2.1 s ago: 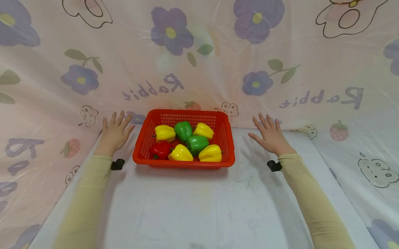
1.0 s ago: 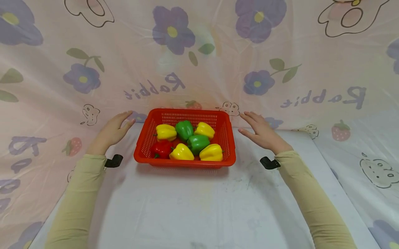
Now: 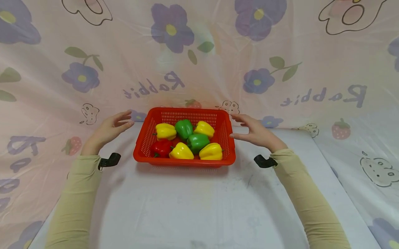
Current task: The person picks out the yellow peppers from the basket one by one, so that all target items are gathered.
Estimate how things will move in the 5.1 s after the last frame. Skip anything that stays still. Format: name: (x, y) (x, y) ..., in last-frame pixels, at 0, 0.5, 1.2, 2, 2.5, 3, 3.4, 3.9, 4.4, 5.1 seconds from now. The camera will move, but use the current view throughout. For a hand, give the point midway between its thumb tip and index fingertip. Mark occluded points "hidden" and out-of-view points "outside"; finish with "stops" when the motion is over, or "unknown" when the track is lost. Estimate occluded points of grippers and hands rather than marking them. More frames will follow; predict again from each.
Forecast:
left hand: (132, 117) (136, 121) (140, 128) (142, 130) stops
right hand: (233, 126) (225, 131) (218, 141) (213, 146) (212, 148) (212, 149) (214, 149) (213, 152) (213, 152) (210, 151)

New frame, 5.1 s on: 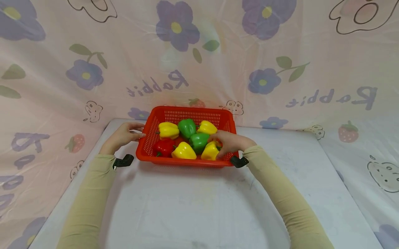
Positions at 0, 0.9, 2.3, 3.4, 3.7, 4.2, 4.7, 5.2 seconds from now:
yellow bell pepper: (211, 151) (214, 145) (224, 139) (236, 133) (242, 133) (252, 134) (254, 135) (252, 138)
right hand: (213, 152) (217, 143) (225, 137) (239, 127) (248, 126) (258, 126) (260, 127) (259, 130)

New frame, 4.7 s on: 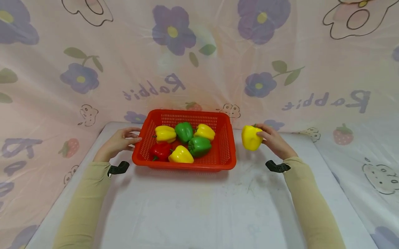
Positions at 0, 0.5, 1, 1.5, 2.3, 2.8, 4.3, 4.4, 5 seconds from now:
right hand: (257, 129) (256, 132) (255, 134) (255, 135) (251, 133) (249, 132) (260, 126) (261, 124) (256, 114)

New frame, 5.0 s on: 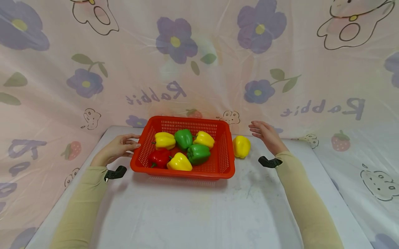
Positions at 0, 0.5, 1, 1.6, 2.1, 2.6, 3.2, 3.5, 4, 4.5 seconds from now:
right hand: (256, 122) (243, 117) (229, 118) (211, 126) (200, 135) (190, 142) (184, 146) (182, 147) (180, 149) (179, 151)

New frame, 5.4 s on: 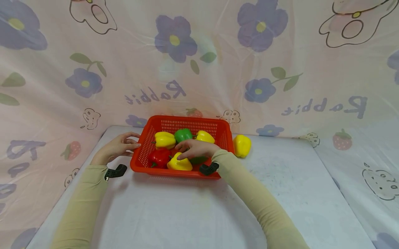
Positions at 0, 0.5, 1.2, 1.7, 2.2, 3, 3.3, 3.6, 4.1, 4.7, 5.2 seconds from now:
yellow bell pepper: (180, 163) (180, 163) (180, 163) (180, 163) (180, 162) (180, 162) (180, 161) (181, 159) (183, 157) (188, 148) (203, 137)
right hand: (177, 155) (177, 157) (177, 158) (178, 157) (179, 158) (180, 159) (180, 158) (181, 156) (183, 153) (190, 145) (207, 132)

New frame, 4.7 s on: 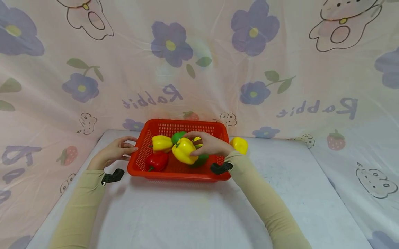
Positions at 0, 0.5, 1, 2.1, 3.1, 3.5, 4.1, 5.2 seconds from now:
yellow bell pepper: (185, 151) (199, 139) (223, 134) (254, 137) (264, 147) (263, 150) stops
right hand: (187, 147) (203, 134) (228, 128) (262, 133) (274, 141) (273, 145) stops

